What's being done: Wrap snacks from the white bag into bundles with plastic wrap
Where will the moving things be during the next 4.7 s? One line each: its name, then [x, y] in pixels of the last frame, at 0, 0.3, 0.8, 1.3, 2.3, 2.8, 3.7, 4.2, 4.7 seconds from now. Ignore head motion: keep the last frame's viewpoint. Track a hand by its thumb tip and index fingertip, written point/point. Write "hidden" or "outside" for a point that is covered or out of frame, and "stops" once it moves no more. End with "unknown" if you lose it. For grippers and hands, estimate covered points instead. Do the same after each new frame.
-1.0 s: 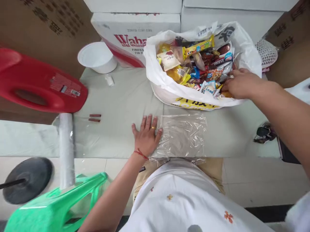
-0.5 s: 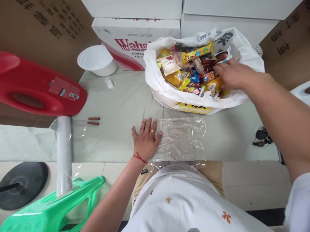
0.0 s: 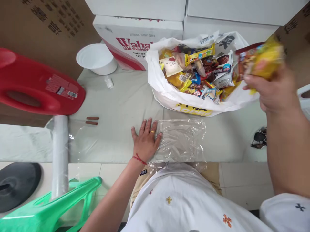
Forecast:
yellow snack packet: hidden [200, 144] [184, 143] [191, 152] [182, 140] [183, 142] [183, 142] [183, 140] [186, 142]
brown snack packet: hidden [184, 142] [176, 138] [180, 138] [170, 140] stops
slim yellow snack bar: hidden hidden hidden hidden hidden hidden [179, 138] [170, 136] [170, 136]

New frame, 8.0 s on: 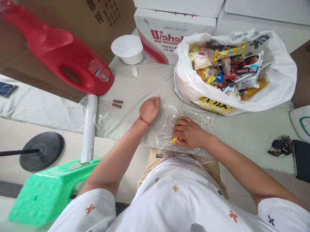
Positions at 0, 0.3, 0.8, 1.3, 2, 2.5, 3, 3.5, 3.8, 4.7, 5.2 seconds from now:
clear plastic wrap sheet: [186, 131] [186, 131] [188, 133] [186, 132] [188, 133] [190, 133] [188, 133] [190, 133] [191, 134] [199, 138] [203, 138]
slim yellow snack bar: [175, 139] [175, 138] [175, 138] [175, 138] [174, 138] [175, 137] [174, 137] [174, 137] [174, 137] [176, 134] [177, 130]
left hand: [160, 96]/[160, 107] [164, 125]/[160, 130] [169, 128]/[162, 131] [164, 124]/[161, 126] [162, 113]/[158, 119] [162, 107]/[156, 106] [164, 101]/[162, 104] [170, 120]/[160, 123] [167, 119]/[158, 121] [177, 128]/[171, 131] [186, 137]/[188, 138]
right hand: [173, 143]/[175, 136] [173, 142]/[175, 136] [173, 142]/[175, 136] [173, 141]/[175, 136] [174, 140]/[175, 136] [174, 140]/[176, 136] [174, 140]/[176, 135] [174, 140]/[176, 135] [174, 140]/[176, 135] [182, 132]/[174, 130] [181, 126]/[176, 125]

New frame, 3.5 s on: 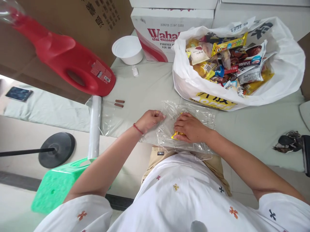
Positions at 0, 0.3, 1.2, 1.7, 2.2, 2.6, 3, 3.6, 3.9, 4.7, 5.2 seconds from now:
clear plastic wrap sheet: [186, 129] [187, 129] [191, 133] [196, 134] [189, 134] [192, 132] [190, 135] [186, 133] [186, 134] [189, 134] [194, 132]
yellow snack packet: hidden hidden [184, 134] [183, 129] [183, 126] [190, 123] [187, 125] [182, 125] [182, 126] [181, 129] [189, 124]
slim yellow snack bar: [175, 135] [175, 135] [176, 132] [177, 127] [179, 122] [183, 120] [183, 120] [178, 122] [178, 122] [179, 122] [181, 121]
left hand: [169, 117]/[160, 120] [167, 116]/[158, 119] [176, 125]/[170, 128] [186, 134]/[188, 135] [182, 135]/[184, 128] [182, 135]/[185, 128] [181, 138]/[185, 131] [166, 135]/[167, 137] [149, 135]/[149, 138] [164, 141]/[169, 132] [184, 139]/[192, 131]
right hand: [174, 137]/[176, 133] [174, 137]/[176, 132] [181, 128]/[173, 127] [180, 123]/[175, 122] [187, 124]/[184, 124] [202, 121]/[200, 122] [198, 125]/[190, 120] [189, 129]/[182, 124] [189, 129]/[182, 124] [188, 132]/[179, 127] [213, 141]/[206, 138]

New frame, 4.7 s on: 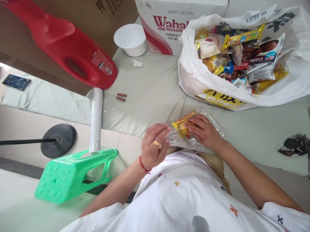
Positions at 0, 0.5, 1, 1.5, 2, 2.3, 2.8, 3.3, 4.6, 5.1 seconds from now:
clear plastic wrap sheet: [192, 132] [197, 130] [194, 129] [189, 128] [184, 128] [184, 128] [182, 129] [184, 127] [196, 124] [199, 123]
yellow snack packet: [185, 127] [194, 123] [194, 123] [189, 123] [187, 124] [187, 124] [187, 126] [185, 125] [196, 120] [198, 121]
left hand: [168, 139]/[173, 130] [187, 137]/[196, 130] [188, 139]/[197, 132] [185, 140]/[198, 135] [195, 160]/[191, 143] [193, 142]/[191, 139] [167, 129]/[168, 131] [175, 128]/[179, 123] [200, 125]/[199, 119] [199, 123]/[196, 117]
right hand: [191, 130]/[183, 125] [217, 141]/[210, 137] [206, 143]/[201, 145] [200, 125]/[195, 125] [197, 124]/[194, 124] [196, 124]/[194, 124] [197, 124]/[193, 125] [195, 125]/[191, 125] [204, 119]/[204, 119] [210, 117]/[210, 118]

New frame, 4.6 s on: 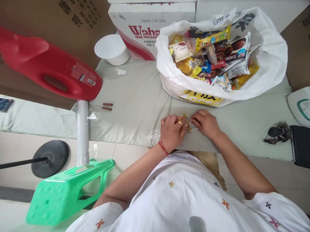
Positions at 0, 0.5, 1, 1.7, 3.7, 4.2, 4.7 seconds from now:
clear plastic wrap sheet: [183, 124] [185, 124] [167, 132] [172, 126] hidden hidden hidden
yellow snack packet: [183, 121] [184, 122] [171, 128] [172, 124] hidden hidden hidden
roll of plastic wrap: [83, 133] [83, 133] [83, 133] [83, 133] [83, 133] [80, 128] [102, 140]
left hand: [186, 125]/[185, 119] [185, 123]/[182, 118] [153, 119]/[152, 113] [170, 127]/[172, 129] [153, 142]/[157, 143] [88, 137]/[80, 145] [108, 158]/[117, 165]
right hand: [191, 119]/[191, 118] [195, 116]/[195, 117] [176, 131]/[171, 124] [175, 131]/[170, 125] unknown

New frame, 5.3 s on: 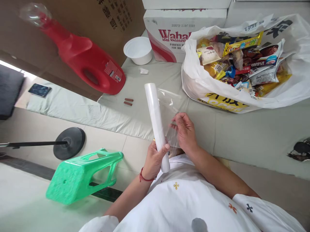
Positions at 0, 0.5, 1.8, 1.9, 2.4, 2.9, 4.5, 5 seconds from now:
roll of plastic wrap: [157, 127] [176, 137] [172, 130] [172, 129] [167, 134] [169, 136] [115, 133] [104, 113]
clear plastic wrap sheet: [170, 116] hidden [229, 129] [228, 129] [215, 139] [210, 137] [219, 139] [219, 137]
left hand: [169, 144]/[167, 143] [162, 129]/[175, 127] [176, 123]/[176, 122] [179, 125]/[172, 122] [177, 127]/[168, 124] [175, 125]/[169, 120] [118, 112]/[113, 115] [109, 105]/[98, 104]
right hand: [176, 115]/[175, 121] [163, 125]/[164, 131] [303, 114]/[282, 121] [298, 119]/[284, 121] [266, 133]/[264, 137] [248, 138]/[245, 142] [195, 130]/[195, 117] [195, 129]/[194, 117]

